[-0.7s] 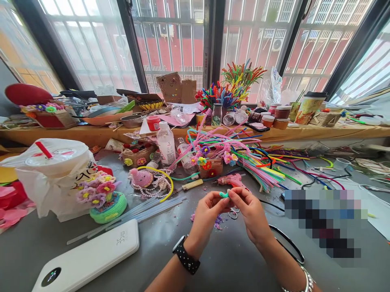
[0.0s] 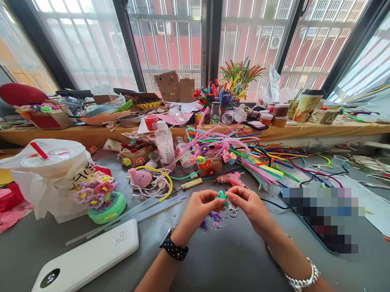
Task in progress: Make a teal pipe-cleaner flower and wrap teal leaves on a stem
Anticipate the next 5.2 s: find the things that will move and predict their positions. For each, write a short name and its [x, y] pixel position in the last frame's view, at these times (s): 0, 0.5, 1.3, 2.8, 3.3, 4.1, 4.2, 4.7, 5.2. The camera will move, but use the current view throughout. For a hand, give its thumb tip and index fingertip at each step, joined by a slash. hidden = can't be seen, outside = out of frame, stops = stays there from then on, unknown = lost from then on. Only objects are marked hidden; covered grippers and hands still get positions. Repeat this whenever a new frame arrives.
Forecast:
teal pipe-cleaner flower: [223, 197] [226, 196] [221, 191] [217, 197] [217, 198] [221, 203] [220, 204] [222, 207] [224, 201]
left hand: [227, 203]/[225, 201] [224, 200]/[224, 190] [223, 198]/[221, 186] [223, 200]/[219, 198] [220, 203]/[218, 201] [223, 205]/[216, 193] [223, 206]/[215, 193] [224, 210]/[213, 194] [222, 202]/[218, 193]
right hand: [227, 193]/[228, 198] [231, 189]/[227, 188] [230, 196]/[223, 193] [224, 196]/[225, 202] [223, 200]/[225, 209] [224, 197]/[229, 208] [224, 198]/[228, 208] [227, 191]/[228, 209] [227, 194]/[232, 206]

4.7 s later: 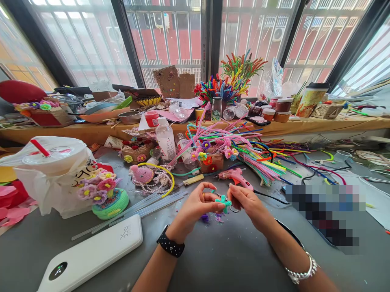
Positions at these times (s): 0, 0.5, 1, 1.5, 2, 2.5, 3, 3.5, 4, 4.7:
teal pipe-cleaner flower: [224, 203] [226, 197] [224, 198] [222, 201] [225, 201] [221, 194] [223, 190] [222, 189] [225, 192] [223, 189]
left hand: [226, 206]/[215, 190] [225, 198]/[219, 188] [225, 200]/[217, 189] [224, 204]/[212, 191] [227, 204]/[216, 191] [222, 197]/[210, 186] [218, 193]/[220, 189] [218, 196]/[220, 196] [219, 195]/[224, 190] [221, 196]/[221, 195]

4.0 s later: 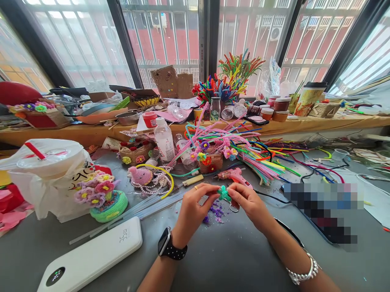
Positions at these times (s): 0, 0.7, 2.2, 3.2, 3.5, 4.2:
right hand: [228, 191]/[228, 199] [228, 193]/[227, 199] [226, 198]/[223, 205] [225, 196]/[222, 198] [224, 197]/[226, 204] [224, 202]/[228, 209]

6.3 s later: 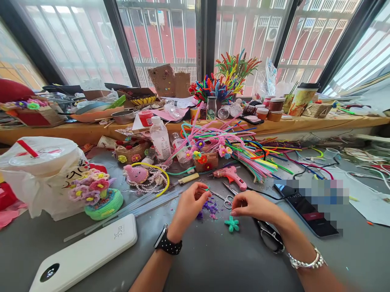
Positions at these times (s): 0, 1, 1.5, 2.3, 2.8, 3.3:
long teal pipe cleaner: hidden hidden hidden [266, 161] [289, 161] [239, 180]
left hand: [210, 193]/[208, 191] [209, 209]/[210, 211] [211, 208]/[211, 211] [260, 185]/[261, 178] [261, 184]/[260, 177] [290, 224]/[281, 173]
right hand: [232, 213]/[234, 215] [266, 169]/[263, 169] [259, 177]/[260, 176] [262, 170]/[262, 171] [330, 192]/[328, 186] [309, 216]/[307, 210]

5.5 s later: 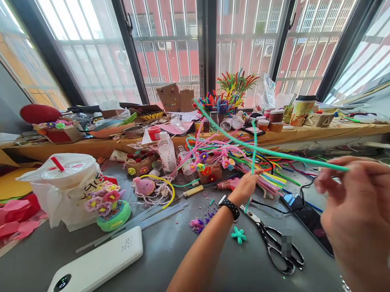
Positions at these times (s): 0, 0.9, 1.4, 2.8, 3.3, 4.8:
long teal pipe cleaner: [259, 150] [225, 181] [230, 181] [231, 187] [209, 180] [215, 195]
teal pipe cleaner with a kinked tip: [253, 165] [175, 173] [180, 174] [193, 181] [192, 171] [216, 178]
left hand: [258, 176]/[268, 173] [191, 186]/[198, 183] [198, 185]/[204, 187] [202, 187]/[206, 187] [200, 186]/[202, 184] [198, 189]/[198, 192]
right hand: [347, 178]/[329, 168] [275, 158]/[276, 163] [246, 170]/[239, 169] [249, 171]/[252, 170] [222, 187]/[217, 184] [222, 200]/[222, 209]

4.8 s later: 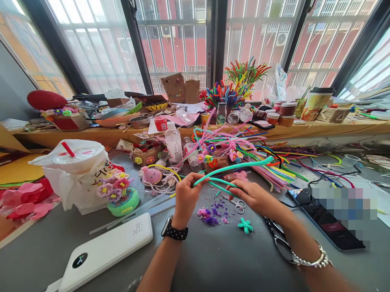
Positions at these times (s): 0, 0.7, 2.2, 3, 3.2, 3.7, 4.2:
long teal pipe cleaner: [224, 186] [222, 185] [222, 175] [218, 164] [212, 159] [205, 154] [221, 166]
teal pipe cleaner with a kinked tip: [225, 169] [214, 158] [206, 158] [184, 159] [179, 156] [173, 159] [198, 152]
large black-handled scissors: [275, 232] [275, 232] [270, 222] [296, 231] [284, 202] [243, 194] [251, 185]
left hand: [207, 179]/[207, 182] [210, 180]/[208, 177] [200, 181]/[199, 188] [194, 177]/[194, 176] [191, 174]/[190, 174] [187, 172]/[187, 172] [200, 179]/[199, 179]
right hand: [232, 190]/[231, 200] [232, 188]/[228, 197] [287, 242]/[288, 239] [311, 248]/[298, 247] [306, 231]/[280, 227] [271, 213]/[241, 218] [277, 199]/[250, 206]

